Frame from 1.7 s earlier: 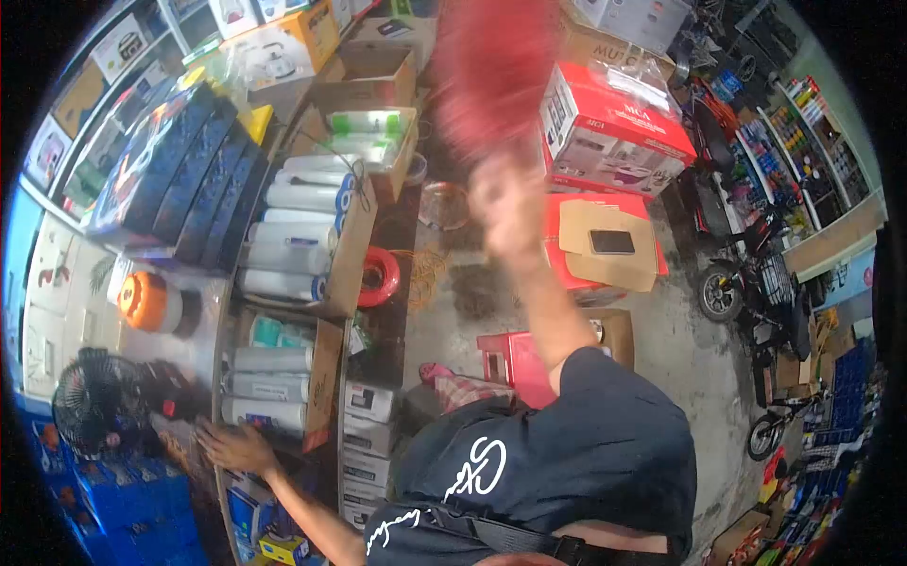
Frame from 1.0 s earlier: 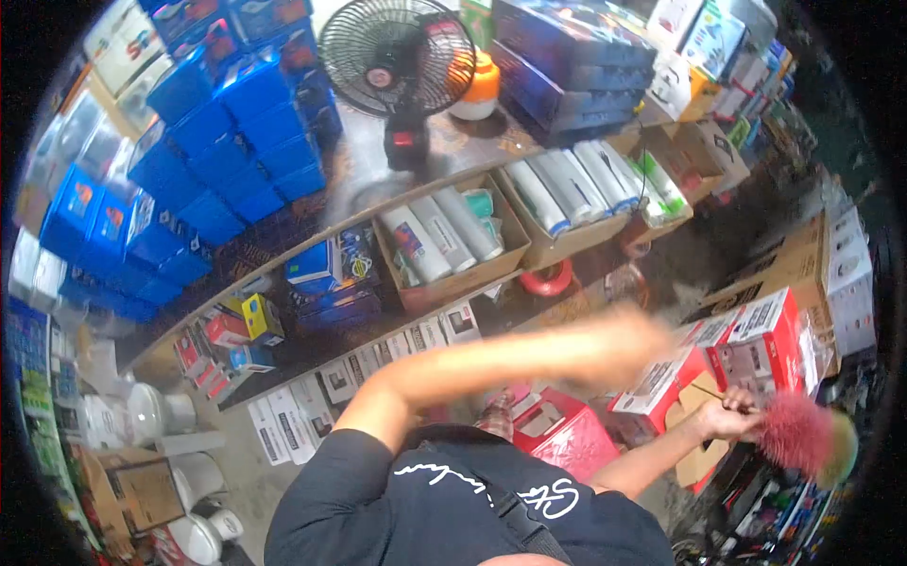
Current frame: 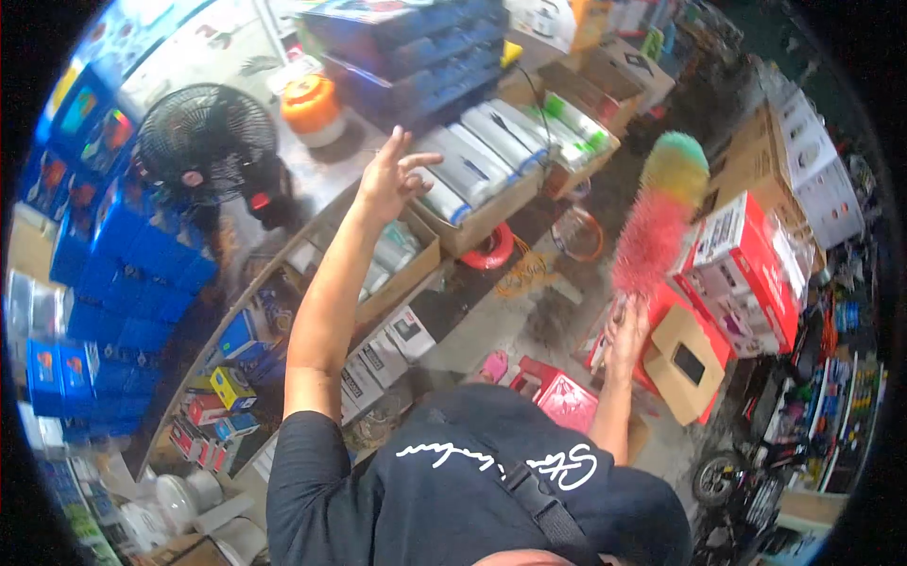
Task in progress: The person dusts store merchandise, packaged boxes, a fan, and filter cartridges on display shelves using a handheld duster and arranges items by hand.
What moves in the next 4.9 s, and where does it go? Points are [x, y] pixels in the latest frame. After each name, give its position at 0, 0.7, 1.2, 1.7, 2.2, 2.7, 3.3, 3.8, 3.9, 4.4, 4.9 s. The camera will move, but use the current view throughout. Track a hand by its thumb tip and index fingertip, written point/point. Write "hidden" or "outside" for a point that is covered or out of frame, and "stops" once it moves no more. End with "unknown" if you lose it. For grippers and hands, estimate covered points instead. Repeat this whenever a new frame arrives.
rainbow feather duster: [656, 231] [762, 254] [764, 193] [649, 191] [644, 122] [674, 37] [679, 92] [726, 118] [733, 122] [774, 124] [715, 150]
left hand: [400, 130]/[409, 138] [484, 155]/[496, 162] [661, 198]/[675, 192] [586, 187]/[581, 186] [608, 97]/[600, 81] outside [701, 11]/outside [707, 22]/[710, 12] [711, 24]/[714, 14] [742, 49]/[739, 35] [669, 146]/[668, 144]
right hand: [632, 298]/[628, 302] [724, 278]/[715, 279] [730, 224]/[730, 218] [650, 222]/[649, 223] [660, 162]/[658, 158] [690, 82]/[689, 75] [694, 128]/[693, 123] [719, 148]/[721, 147] [723, 148]/[726, 148] [756, 132]/[758, 135] [711, 169]/[709, 171]

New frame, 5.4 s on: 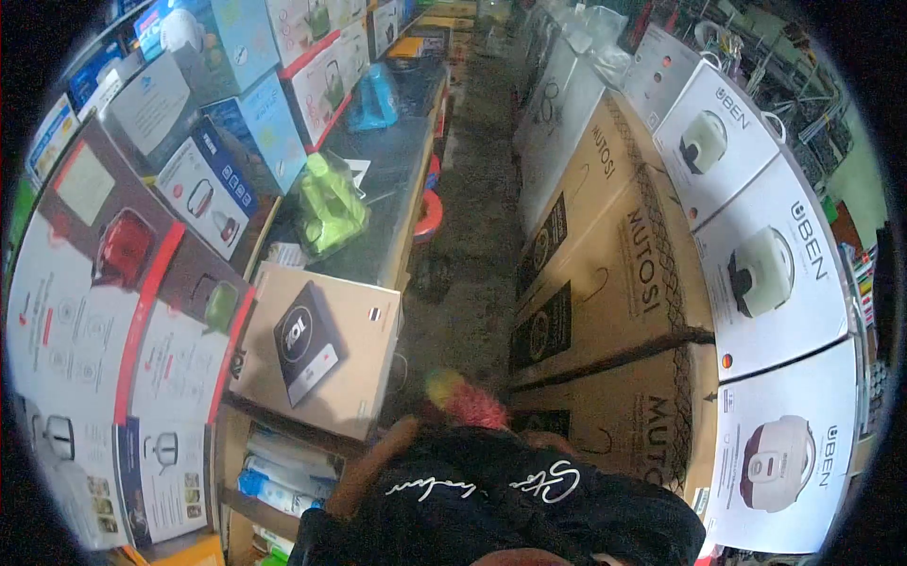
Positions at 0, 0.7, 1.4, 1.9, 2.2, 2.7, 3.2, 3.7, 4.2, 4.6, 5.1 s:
rainbow feather duster: [472, 403] [409, 269] [460, 154] [324, 51] [352, 92] [309, 160] [232, 181] [227, 156] [285, 359] [320, 368] [363, 443]
left hand: [428, 429]/[428, 424] [379, 350]/[374, 336] [364, 306]/[358, 312] [356, 305]/[352, 313] [354, 310]/[349, 316] [354, 311]/[349, 317] [356, 313]/[352, 315] [365, 332]/[359, 333] [342, 421]/[311, 429] [355, 421]/[331, 440] [404, 428]/[382, 428]
right hand: [514, 438]/[519, 442] [441, 312]/[450, 325] [457, 171]/[453, 181] [336, 100]/[328, 101] [353, 146]/[345, 146] [339, 216]/[331, 211] [290, 230]/[287, 231] [300, 263]/[294, 266] [362, 348]/[357, 346] [385, 337]/[371, 332] [407, 378]/[391, 381]

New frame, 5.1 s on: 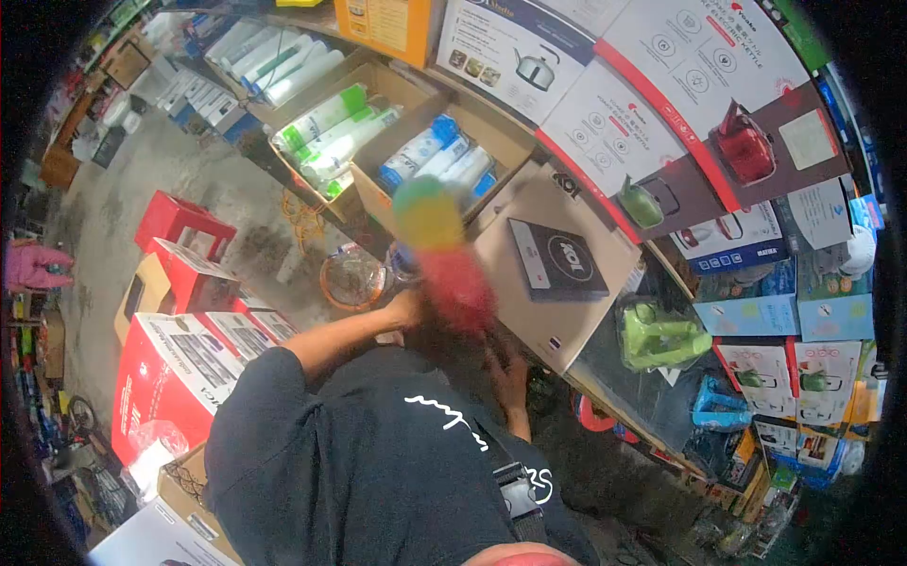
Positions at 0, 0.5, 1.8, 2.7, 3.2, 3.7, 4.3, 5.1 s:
rainbow feather duster: [448, 272] [460, 172] [494, 16] outside outside [306, 74] outside [208, 47]
left hand: [437, 316]/[446, 294] [402, 316]/[400, 298] [305, 225]/[301, 227] [237, 184]/[234, 188] [247, 194]/[250, 196] [227, 186]/[226, 191] [212, 167]/[215, 166] [198, 146]/[199, 147]
right hand: [489, 350]/[493, 332] [493, 276]/[501, 256] [434, 108]/[450, 100] [322, 15]/[339, 13] [257, 35]/[287, 24] [256, 139]/[268, 133] outside [195, 73]/[198, 75]

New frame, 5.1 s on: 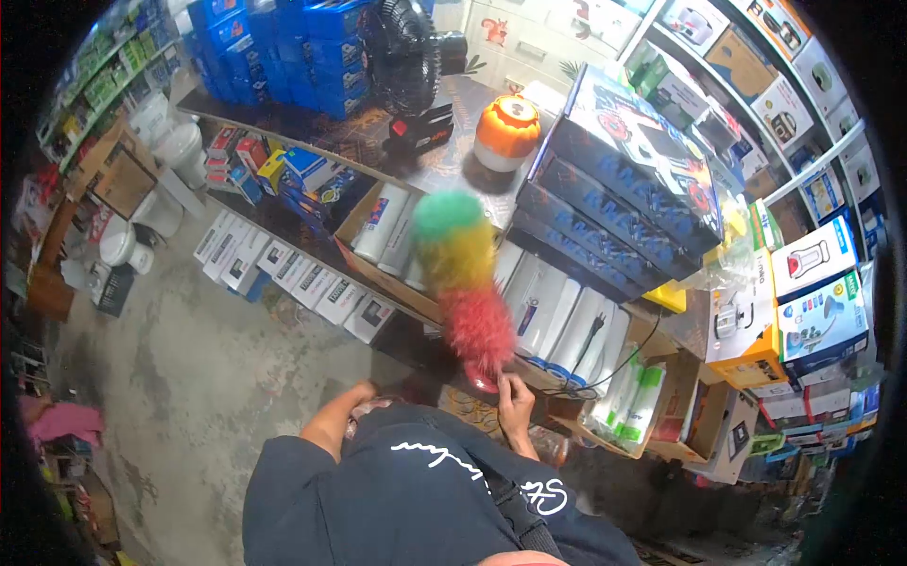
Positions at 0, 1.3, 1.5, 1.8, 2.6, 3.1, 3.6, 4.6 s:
rainbow feather duster: [469, 301] [309, 129] [292, 150] [337, 203] [215, 148] [279, 155] [399, 76] [267, 323]
left hand: [378, 393]/[374, 390] [256, 309]/[260, 312] [273, 321]/[274, 320] [263, 295]/[262, 298] [213, 112]/[212, 102] [221, 120]/[219, 107] [219, 119]/[219, 108] [231, 120]/[228, 109]
right hand: [502, 378]/[502, 379] [288, 179]/[294, 177] [271, 206]/[272, 203] [321, 271]/[328, 268] [206, 198]/[212, 185] [233, 213]/[251, 207] [380, 99]/[389, 96] [228, 341]/[233, 347]

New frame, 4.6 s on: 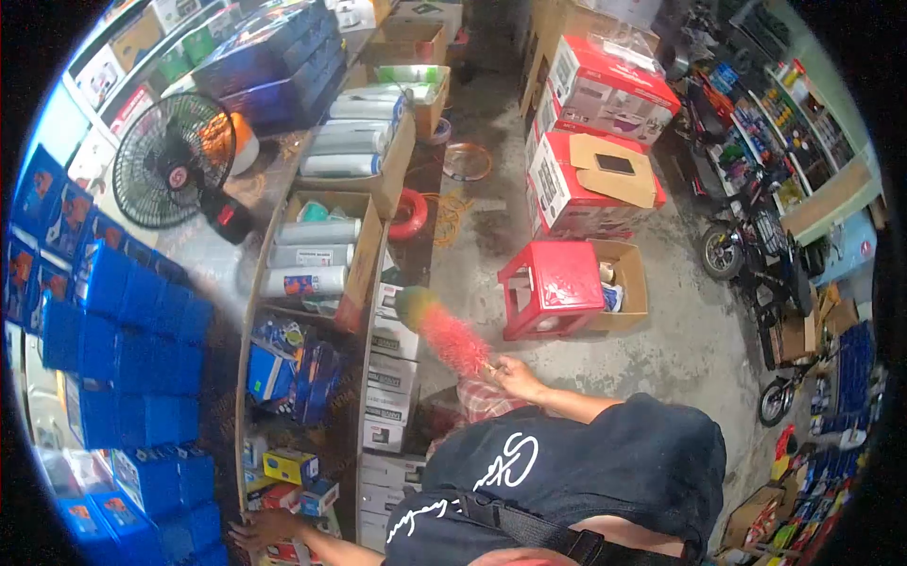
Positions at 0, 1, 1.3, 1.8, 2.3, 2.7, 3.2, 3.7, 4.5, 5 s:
rainbow feather duster: [448, 337] [195, 334] [269, 441] outside outside [198, 527] [271, 390] [272, 462] [281, 565] outside
left hand: [241, 510]/[230, 520] [465, 515]/[461, 515] [422, 514]/[419, 509] [436, 522]/[464, 520] [423, 501]/[446, 493] [370, 497]/[386, 490] [375, 512]/[381, 499] [385, 495]/[389, 483] [429, 530]/[432, 524] outside
right hand: [491, 372]/[494, 368] [306, 372]/[288, 351] [340, 455]/[324, 438] outside outside [297, 510]/[277, 509] [361, 389]/[348, 379] [361, 423]/[339, 424] [342, 526]/[324, 533] outside

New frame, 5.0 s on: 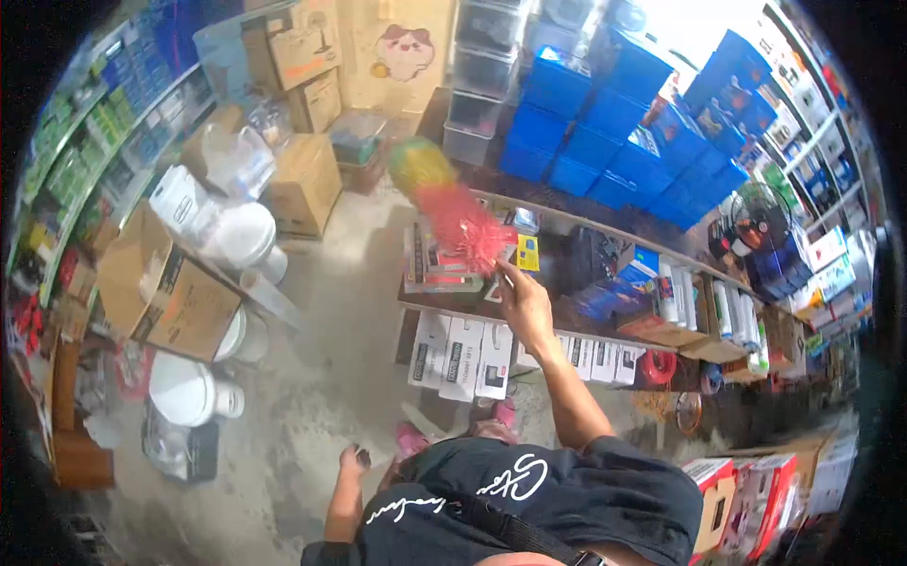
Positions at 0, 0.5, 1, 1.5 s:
rainbow feather duster: [456, 215] [636, 142] [581, 283] [605, 299]
left hand: [355, 441]/[359, 443] [360, 421]/[363, 424] [469, 274]/[463, 273] [550, 176]/[509, 147]
right hand: [505, 285]/[502, 267] [624, 236]/[628, 224] [596, 358]/[598, 346] [619, 367]/[619, 359]

